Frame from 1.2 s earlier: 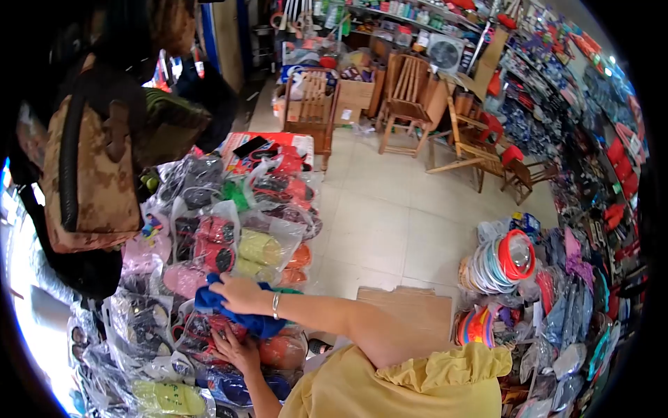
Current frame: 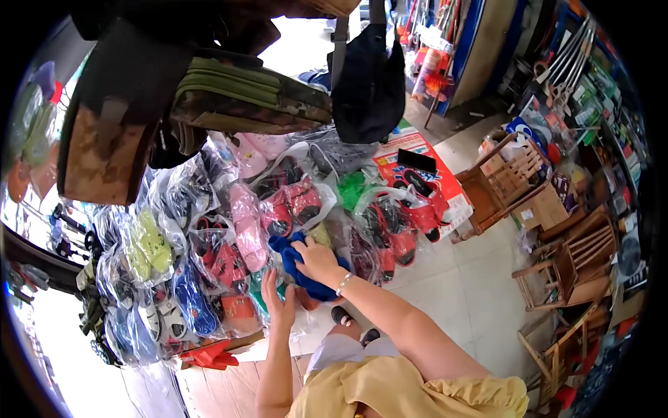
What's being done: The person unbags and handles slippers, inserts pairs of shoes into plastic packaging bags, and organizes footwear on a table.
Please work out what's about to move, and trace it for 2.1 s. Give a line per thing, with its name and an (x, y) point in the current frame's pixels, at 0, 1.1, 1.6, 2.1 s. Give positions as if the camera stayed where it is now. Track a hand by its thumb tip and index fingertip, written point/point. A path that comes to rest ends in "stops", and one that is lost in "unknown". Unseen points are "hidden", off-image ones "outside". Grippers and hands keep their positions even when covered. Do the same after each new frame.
blue cloth: (305, 268) (305, 236) (299, 240) (299, 239)
left hand: (289, 288)/(274, 271) (312, 247)/(288, 233) stops
right hand: (296, 263)/(294, 245) (378, 227)/(367, 221) stops

